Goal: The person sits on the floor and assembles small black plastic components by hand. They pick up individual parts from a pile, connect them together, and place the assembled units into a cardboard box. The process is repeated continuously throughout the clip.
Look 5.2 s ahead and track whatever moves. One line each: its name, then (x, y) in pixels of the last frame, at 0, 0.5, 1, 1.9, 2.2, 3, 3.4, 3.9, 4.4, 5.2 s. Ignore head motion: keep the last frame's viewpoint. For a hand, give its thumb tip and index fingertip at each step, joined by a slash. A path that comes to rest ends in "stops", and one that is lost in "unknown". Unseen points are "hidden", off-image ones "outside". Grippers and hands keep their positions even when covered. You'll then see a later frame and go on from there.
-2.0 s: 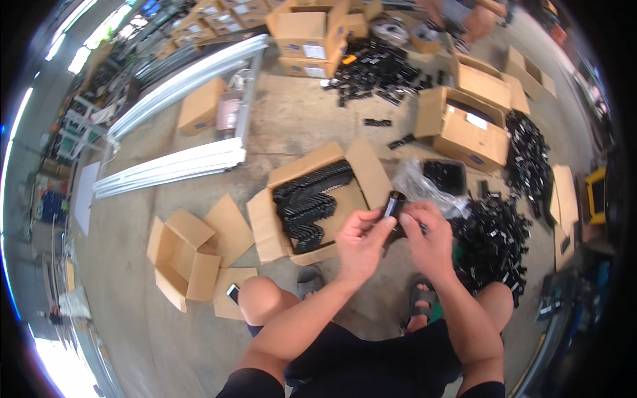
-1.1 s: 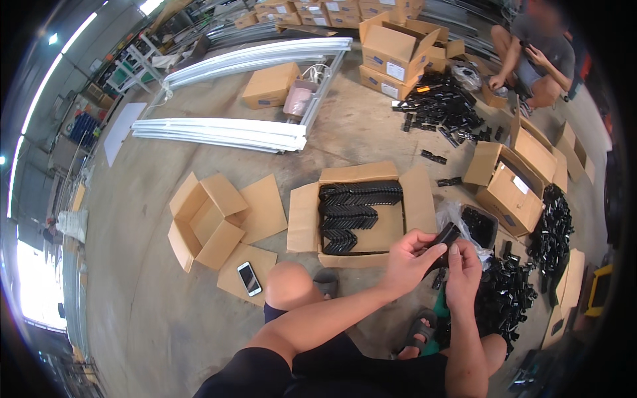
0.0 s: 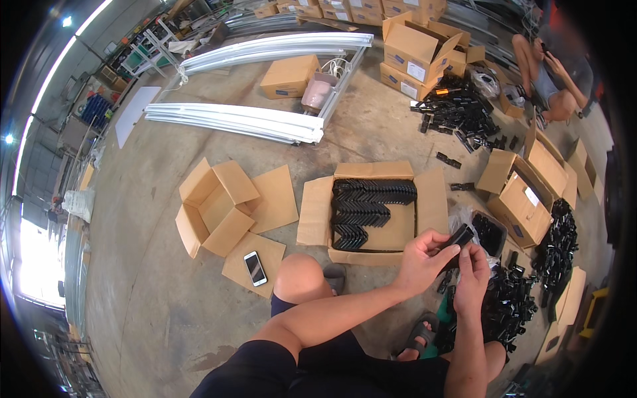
black T-shaped pipe connector: (455, 246) (454, 247) (456, 247) (449, 249) (450, 249) (450, 251) (447, 250) (441, 246) stops
left hand: (454, 249)/(452, 241) (453, 248)/(451, 240) (454, 249)/(452, 241) (448, 247)/(445, 237) (449, 242)/(448, 235) (450, 247)/(447, 240) (446, 245)/(444, 238) (436, 239)/(436, 233) (432, 238)/(433, 232) (429, 237)/(431, 232)
right hand: (464, 251)/(462, 250) (464, 250)/(461, 248) (464, 250)/(460, 247) (459, 252)/(459, 250) (459, 252)/(460, 247) (460, 252)/(458, 251) (457, 251)/(458, 250) (452, 251)/(457, 249) stops

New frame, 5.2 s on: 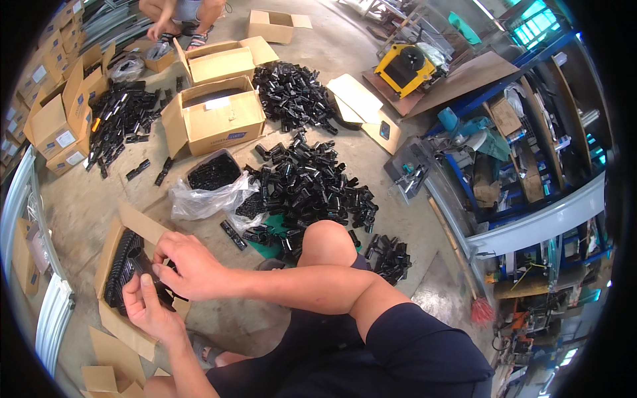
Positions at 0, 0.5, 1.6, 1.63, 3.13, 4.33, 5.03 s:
black T-shaped pipe connector: (151, 276) (152, 276) (159, 281) (161, 283) (175, 268) (202, 309) (178, 301)
left hand: (143, 280)/(141, 273) (142, 278)/(139, 272) (144, 268)/(151, 268) (146, 268)/(153, 269) (182, 279)/(175, 264) (188, 301)/(197, 278) (199, 313)/(188, 293)
right hand: (161, 269)/(162, 262) (160, 268)/(162, 260) (186, 287)/(153, 276) (187, 286)/(155, 276) (179, 277)/(166, 258) (217, 316)/(189, 290) (193, 317)/(174, 292)

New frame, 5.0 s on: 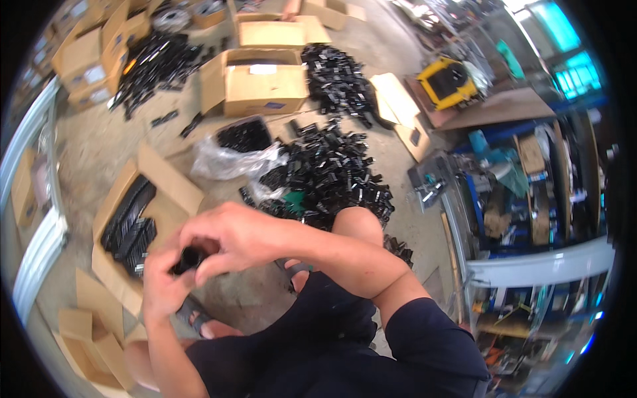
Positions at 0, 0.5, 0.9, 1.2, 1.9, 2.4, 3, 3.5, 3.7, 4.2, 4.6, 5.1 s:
black T-shaped pipe connector: (189, 260) (232, 357) (206, 220) (208, 229) (200, 227) (197, 228) (191, 225) (147, 224) (138, 226) (145, 230) (153, 224) (171, 226)
left hand: (208, 276)/(200, 252) (194, 305)/(212, 280) (204, 256)/(188, 217) (208, 243)/(201, 220) (207, 239)/(195, 214) (202, 241)/(192, 214) (202, 238)/(189, 216) (143, 224)/(138, 210) (142, 232)/(133, 219) (155, 234)/(139, 225) (162, 229)/(145, 219) (179, 237)/(159, 226)
right hand: (204, 279)/(189, 248) (263, 366)/(222, 360) (212, 230)/(203, 200) (202, 228)/(198, 206) (211, 234)/(196, 202) (206, 237)/(190, 204) (202, 225)/(191, 197) (276, 160)/(281, 161) (258, 146)/(262, 144) (239, 147)/(241, 143) (238, 131)/(238, 128) (195, 229)/(185, 217)

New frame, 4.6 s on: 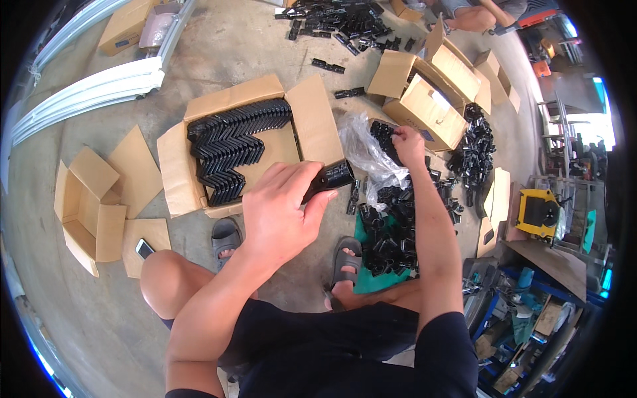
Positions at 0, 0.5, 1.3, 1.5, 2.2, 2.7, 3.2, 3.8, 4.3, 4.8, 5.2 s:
black T-shaped pipe connector: (324, 180) (344, 198) (345, 202) (345, 199) (342, 208) (361, 223) (370, 240) (368, 266) (368, 268) (371, 244) (364, 233)
left hand: (328, 191)/(320, 169) (337, 211)/(336, 190) (329, 217)/(336, 198) (328, 216)/(336, 197) (335, 218)/(335, 198) (359, 234)/(355, 205) (339, 232)/(349, 218) (334, 251)/(339, 242) (336, 249)/(342, 242) (339, 242)/(343, 229) (353, 220)/(358, 205)
right hand: (395, 136)/(396, 132) (378, 225)/(386, 213) (350, 222)/(350, 211) (348, 220)/(348, 210) (363, 212)/(372, 188) (375, 229)/(374, 194) (362, 259)/(385, 226) (360, 291)/(399, 259) (356, 287)/(396, 254) (366, 260)/(384, 224) (384, 226)/(385, 200)

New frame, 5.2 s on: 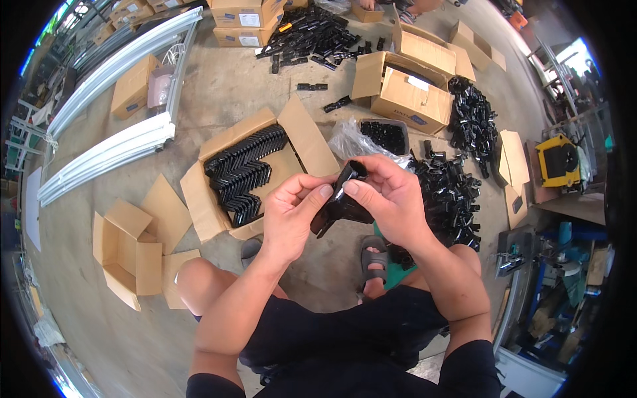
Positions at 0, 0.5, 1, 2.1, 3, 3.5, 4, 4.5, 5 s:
black T-shaped pipe connector: (338, 199) (342, 203) (347, 201) (274, 168) (281, 163) (310, 177) (320, 177) (327, 167) (331, 165)
left hand: (326, 190)/(330, 179) (335, 191)/(334, 185) (339, 199)/(335, 187) (256, 152)/(257, 155) (268, 153)/(265, 154) (299, 165)/(295, 163) (316, 172)/(310, 168) (326, 171)/(319, 166) (326, 169)/(321, 167)
right hand: (348, 185)/(348, 166) (345, 175)/(345, 171) (347, 185)/(347, 169) (401, 189)/(406, 190) (395, 183)/(395, 184) (357, 154)/(353, 147) (335, 166)/(331, 164) (341, 166)/(339, 167) (342, 166)/(341, 163)

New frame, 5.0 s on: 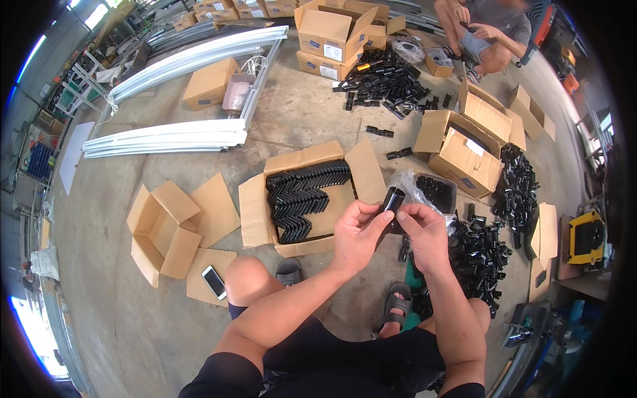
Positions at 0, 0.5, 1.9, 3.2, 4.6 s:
black T-shaped pipe connector: (391, 211) (391, 212) (400, 210) (390, 213) (169, 150)
left hand: (387, 214)/(383, 211) (389, 216)/(383, 211) (395, 214)/(390, 209) (388, 216)/(384, 210) (184, 139)/(192, 136)
right hand: (400, 214)/(399, 211) (403, 213)/(400, 217) (410, 213)/(407, 212) (401, 216)/(401, 214) (559, 225)/(550, 222)

